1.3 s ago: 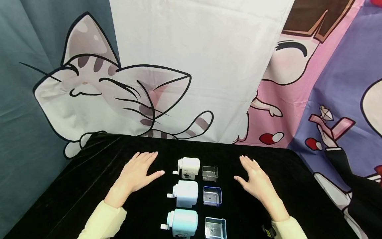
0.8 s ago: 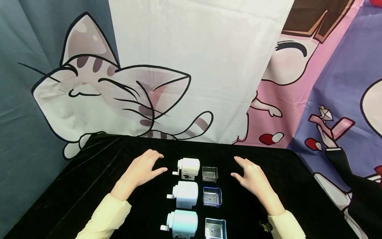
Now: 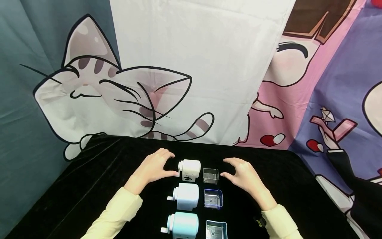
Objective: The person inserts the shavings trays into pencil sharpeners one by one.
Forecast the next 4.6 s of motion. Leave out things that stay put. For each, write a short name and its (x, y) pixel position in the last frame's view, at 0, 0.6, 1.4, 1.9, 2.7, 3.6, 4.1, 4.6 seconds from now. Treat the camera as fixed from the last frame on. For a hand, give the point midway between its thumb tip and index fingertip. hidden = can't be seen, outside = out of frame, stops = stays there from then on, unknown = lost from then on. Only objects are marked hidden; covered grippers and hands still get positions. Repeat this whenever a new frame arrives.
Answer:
left hand: (175, 166) (179, 167) (187, 169) (190, 171) (195, 170) stops
right hand: (223, 168) (219, 170) (215, 176) (215, 178) (214, 177) stops

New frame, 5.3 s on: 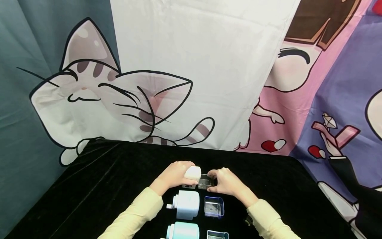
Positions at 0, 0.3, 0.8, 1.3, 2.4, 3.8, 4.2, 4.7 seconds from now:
clear gray shavings tray: (206, 181) (205, 181) (204, 181) (203, 182) (202, 182) (201, 182) (201, 181) (197, 185)
right hand: (207, 184) (206, 184) (204, 184) (202, 183) (200, 182) (202, 183) (201, 183) (198, 184)

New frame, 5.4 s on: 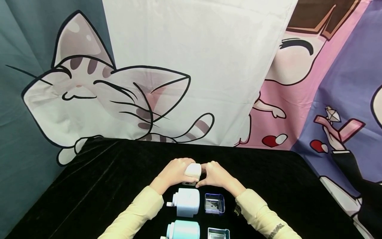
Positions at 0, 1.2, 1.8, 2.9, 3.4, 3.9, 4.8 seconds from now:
left hand: (195, 173) (194, 165) (194, 170) (193, 190) (194, 196) (194, 202) (194, 203)
right hand: (196, 181) (198, 177) (204, 174) (212, 186) (214, 196) (217, 203) (217, 207)

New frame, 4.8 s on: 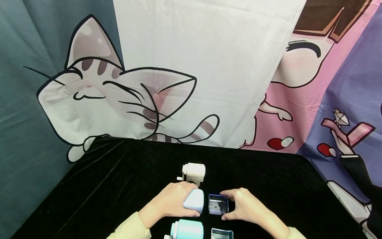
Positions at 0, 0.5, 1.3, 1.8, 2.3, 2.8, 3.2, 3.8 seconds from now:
clear dark blue shavings tray: (218, 204) (218, 204) (211, 206) (208, 205) (209, 205) (206, 206) stops
right hand: (221, 208) (220, 207) (213, 208) (209, 207) (209, 208) (203, 209) stops

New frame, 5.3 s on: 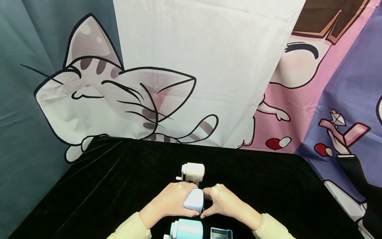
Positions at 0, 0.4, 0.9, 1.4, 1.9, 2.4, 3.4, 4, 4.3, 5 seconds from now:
left hand: (196, 204) (196, 203) (197, 204) (196, 203) (196, 203) (196, 202) (196, 201) (199, 211) (199, 216) (196, 227)
right hand: (200, 210) (199, 210) (199, 210) (198, 210) (198, 210) (199, 209) (209, 205) (213, 211) (215, 217) (223, 230)

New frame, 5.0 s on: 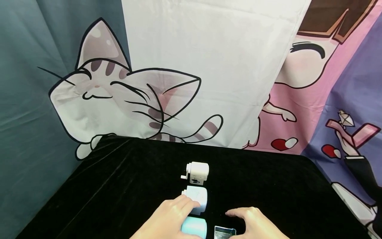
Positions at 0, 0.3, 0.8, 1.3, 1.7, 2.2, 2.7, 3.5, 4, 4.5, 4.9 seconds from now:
clear teal shavings tray: (224, 233) (224, 233) (224, 233) (224, 233) (225, 233) (223, 233) (217, 233) (214, 233) stops
left hand: (200, 224) (200, 227) (198, 231) (198, 233) stops
right hand: (227, 229) (229, 231) (233, 233) (231, 238) outside outside outside outside outside (211, 238) (210, 238)

